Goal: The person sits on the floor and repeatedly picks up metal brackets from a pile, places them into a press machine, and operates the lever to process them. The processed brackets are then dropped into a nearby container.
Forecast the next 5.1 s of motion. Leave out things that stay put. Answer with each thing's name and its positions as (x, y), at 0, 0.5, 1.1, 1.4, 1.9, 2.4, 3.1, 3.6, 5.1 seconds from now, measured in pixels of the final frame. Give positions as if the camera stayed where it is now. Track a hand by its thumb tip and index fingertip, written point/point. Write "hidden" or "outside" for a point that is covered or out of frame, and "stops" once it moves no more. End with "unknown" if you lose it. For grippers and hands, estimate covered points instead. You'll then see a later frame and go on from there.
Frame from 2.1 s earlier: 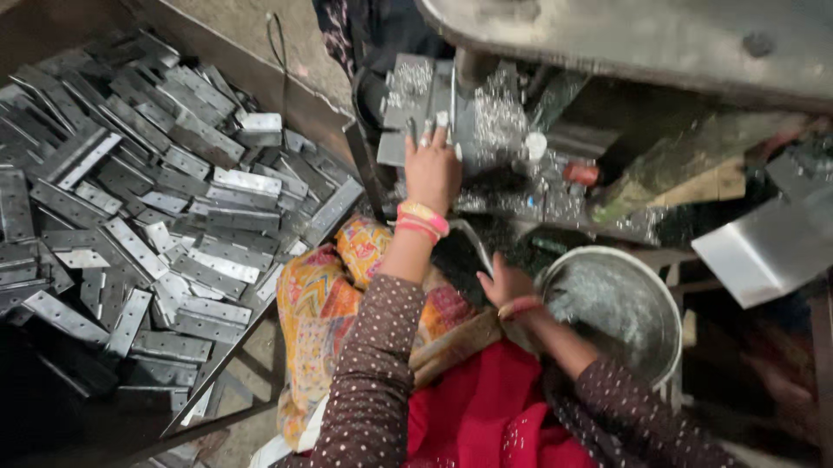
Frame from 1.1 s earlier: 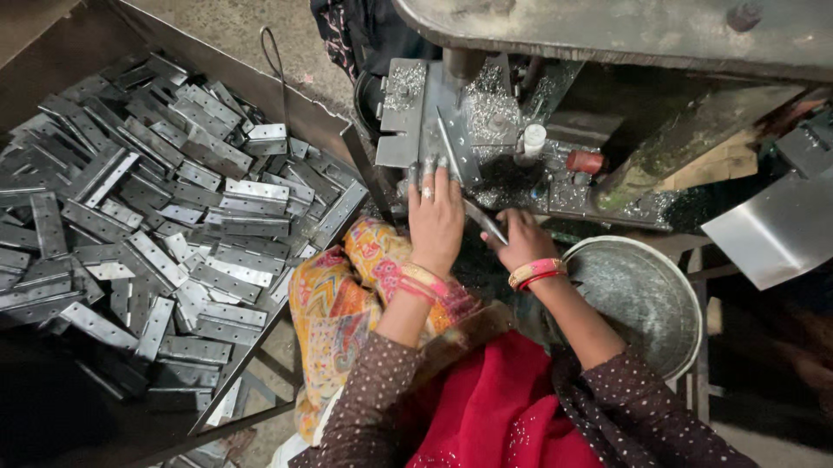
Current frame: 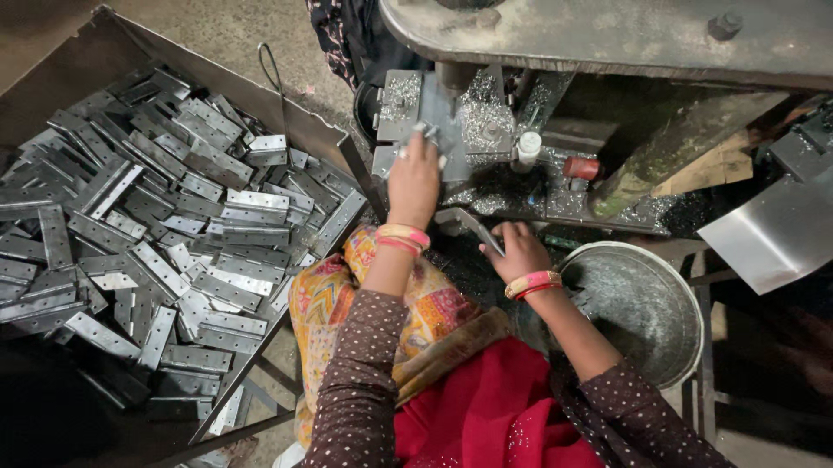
bent metal press lever: (476, 229) (475, 223) (473, 242) (477, 229) (476, 226) (477, 227) (486, 218) (486, 215) (471, 241)
steel hinge bracket: (436, 140) (443, 165) (435, 141) (435, 125) (437, 116) (437, 103) (430, 86) stops
steel hinge bracket: hidden hidden hidden hidden hidden hidden hidden (260, 179) (433, 146)
left hand: (432, 157)/(427, 143) (468, 194)/(440, 181) (439, 174)/(430, 171) (442, 156)/(434, 156) (444, 165)/(441, 163) (441, 155)/(441, 152) (337, 179)/(331, 162) (276, 177)/(274, 181) (443, 169)/(429, 160)
right hand: (482, 246)/(498, 232) (478, 257)/(503, 242) (474, 276)/(494, 261) (475, 263)/(496, 247) (478, 265)/(500, 244) (477, 264)/(498, 241) (493, 254)/(517, 238) (500, 256)/(526, 243) (474, 278)/(494, 262)

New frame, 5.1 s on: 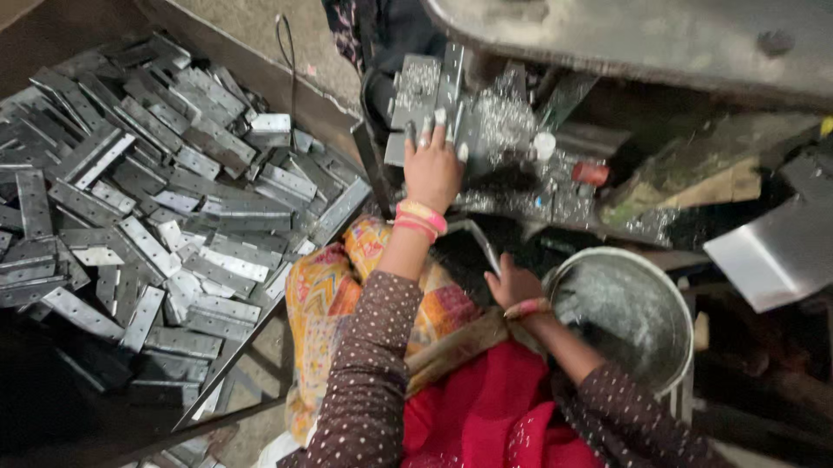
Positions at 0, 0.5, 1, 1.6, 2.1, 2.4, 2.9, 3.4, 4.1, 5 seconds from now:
bent metal press lever: (479, 237) (481, 235) (482, 228) (482, 227) (483, 224) (480, 238) (482, 239) (482, 220) (481, 221) (480, 236)
steel hinge bracket: (452, 135) (456, 117) (455, 117) (459, 102) (459, 102) (460, 98) (459, 85) (459, 142) (451, 137) (454, 130)
left hand: (460, 160)/(446, 150) (458, 154)/(450, 146) (457, 159)/(451, 153) (465, 133)/(460, 130) (461, 155)/(457, 154) (461, 154)/(458, 150) (456, 128)/(453, 131) (466, 190)/(459, 178) (459, 154)/(448, 129) (454, 166)/(444, 161)
right hand: (481, 274)/(501, 259) (484, 268)/(504, 258) (484, 266)/(506, 253) (480, 265)/(504, 246) (484, 264)/(507, 247) (480, 276)/(499, 260) (482, 271)/(503, 260) (492, 233)/(521, 209) (495, 238)/(524, 215) (478, 277)/(500, 254)

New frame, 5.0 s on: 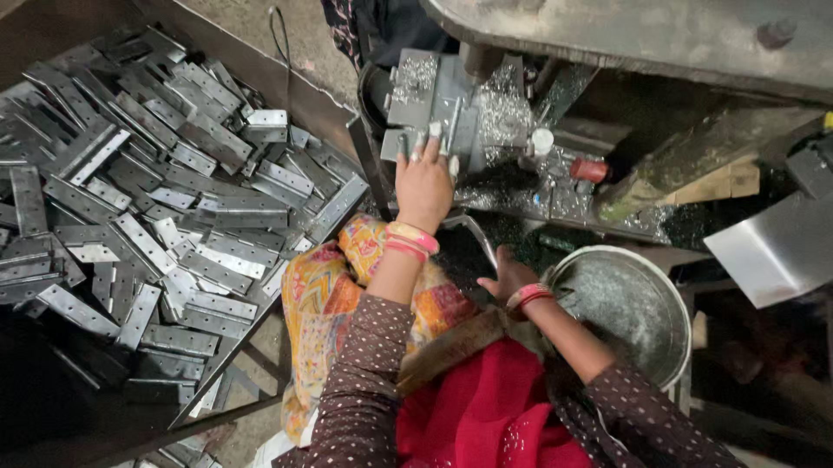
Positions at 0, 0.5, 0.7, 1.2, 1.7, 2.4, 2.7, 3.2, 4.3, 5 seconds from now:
bent metal press lever: (478, 233) (479, 237) (481, 220) (480, 222) (488, 233) (496, 210) (498, 211) (491, 219) (474, 234) (475, 236)
steel hinge bracket: (450, 126) (450, 111) (453, 99) (456, 89) (450, 77) (445, 69) stops
steel hinge bracket: hidden hidden hidden hidden hidden (290, 166) (291, 169) (293, 175) (449, 130) (449, 113)
left hand: (451, 163)/(441, 157) (453, 156)/(446, 147) (454, 144)/(450, 140) (453, 147)/(454, 148) (449, 139)/(449, 125) (320, 169)/(300, 153) (326, 174)/(305, 167) (296, 178)/(280, 171) (454, 159)/(442, 146) (449, 154)/(441, 142)
right hand: (475, 274)/(497, 251) (477, 274)/(498, 254) (478, 261)/(501, 237) (481, 262)/(505, 241) (481, 263)/(503, 247) (509, 252)/(532, 240) (508, 253)/(531, 241) (496, 257)/(520, 243) (475, 269)/(498, 251) (474, 273)/(497, 252)

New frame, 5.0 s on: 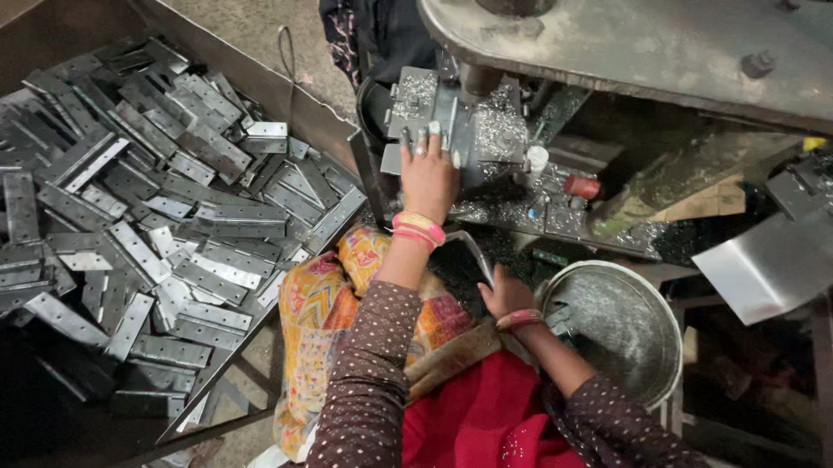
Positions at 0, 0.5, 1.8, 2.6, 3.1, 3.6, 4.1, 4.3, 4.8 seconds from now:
steel hinge bracket: (450, 126) (454, 111) (458, 178) (454, 160) (450, 143) (448, 127) (454, 113) (454, 113) (451, 97)
left hand: (450, 166)/(442, 154) (456, 151)/(454, 145) (454, 209)/(454, 193) (457, 199)/(444, 188) (448, 181)/(438, 171) (450, 174)/(443, 163) (455, 161)/(453, 151) (458, 166)/(451, 167) (455, 154)/(454, 155)
right hand: (473, 284)/(495, 264) (475, 278)/(496, 269) (483, 251)/(505, 230) (479, 260)/(500, 243) (473, 285)/(493, 267) (473, 284)/(492, 269) (476, 284)/(495, 274) (475, 281)/(498, 266) (478, 282)/(498, 275)

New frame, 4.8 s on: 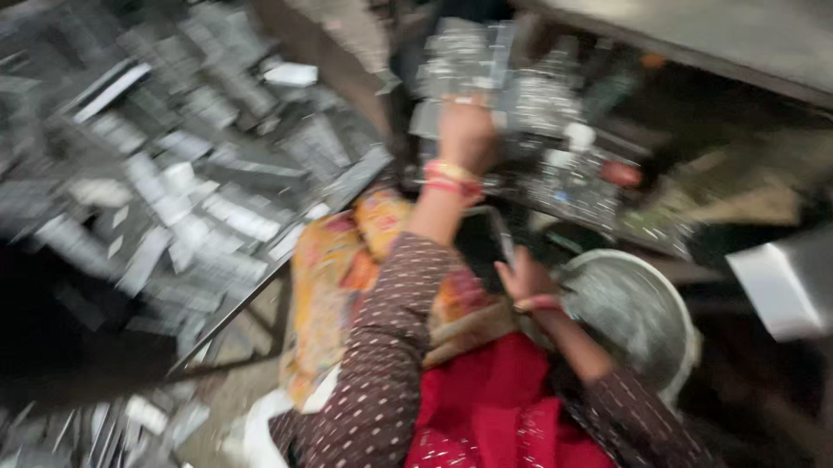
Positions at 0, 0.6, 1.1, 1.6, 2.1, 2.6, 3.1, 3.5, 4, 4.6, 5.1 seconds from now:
bent metal press lever: (501, 230) (514, 204) (512, 206) (501, 215) (498, 219) (502, 216) (494, 232) (501, 218) stops
steel hinge bracket: (258, 175) (244, 160) (271, 170) (441, 104) (488, 144) (494, 123) (493, 118) (496, 104) (496, 103) (502, 85) (503, 78)
left hand: (490, 123)/(488, 124) (274, 150)/(280, 145) (280, 181)/(272, 164) (442, 139)/(418, 109) (459, 185)/(447, 152) (479, 168)/(469, 160) (479, 161)/(471, 153) (482, 140)/(477, 138) (483, 147)/(477, 132) (487, 141)/(482, 137) (483, 134)/(480, 134)
right hand: (494, 261)/(515, 256) (516, 244)/(540, 241) (515, 248)/(539, 244) (497, 250)/(523, 241) (494, 255)/(522, 246) (497, 252)/(525, 241) (493, 266)/(513, 257) (495, 253)/(519, 240) (496, 255)/(522, 239) stops

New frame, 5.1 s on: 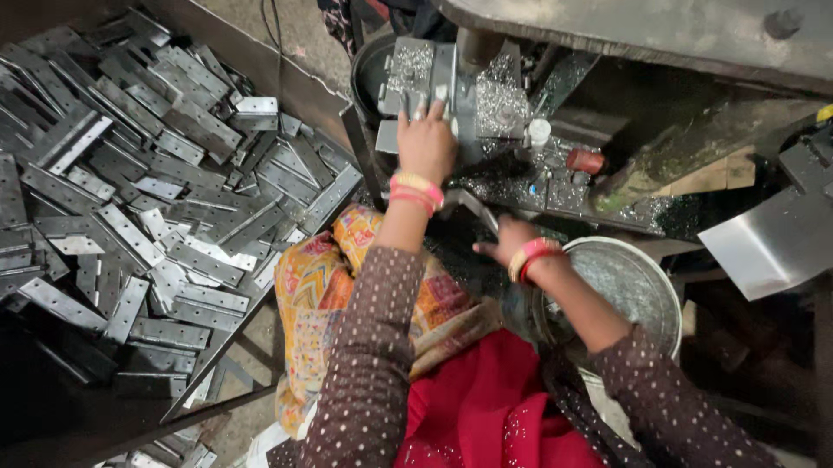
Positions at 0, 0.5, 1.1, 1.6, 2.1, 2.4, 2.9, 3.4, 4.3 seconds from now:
bent metal press lever: (478, 209) (475, 221) (484, 220) (476, 210) (478, 222) (477, 225) (476, 228) (476, 224) (478, 209)
steel hinge bracket: (450, 78) (449, 70) (447, 152) (423, 126) (452, 123) (447, 122) (446, 121) (447, 121) (448, 113)
left hand: (446, 135)/(444, 136) (443, 116)/(440, 120) (461, 168)/(455, 159) (443, 155)/(418, 138) (458, 165)/(447, 151) (448, 160)/(440, 147) stops
right hand: (476, 248)/(504, 228) (473, 259)/(499, 244) (495, 214)/(533, 189) (491, 218)/(523, 194) (473, 248)/(495, 222) (475, 266)/(498, 240) (472, 266)/(495, 244) (478, 264)/(499, 245) (479, 250)/(506, 229)

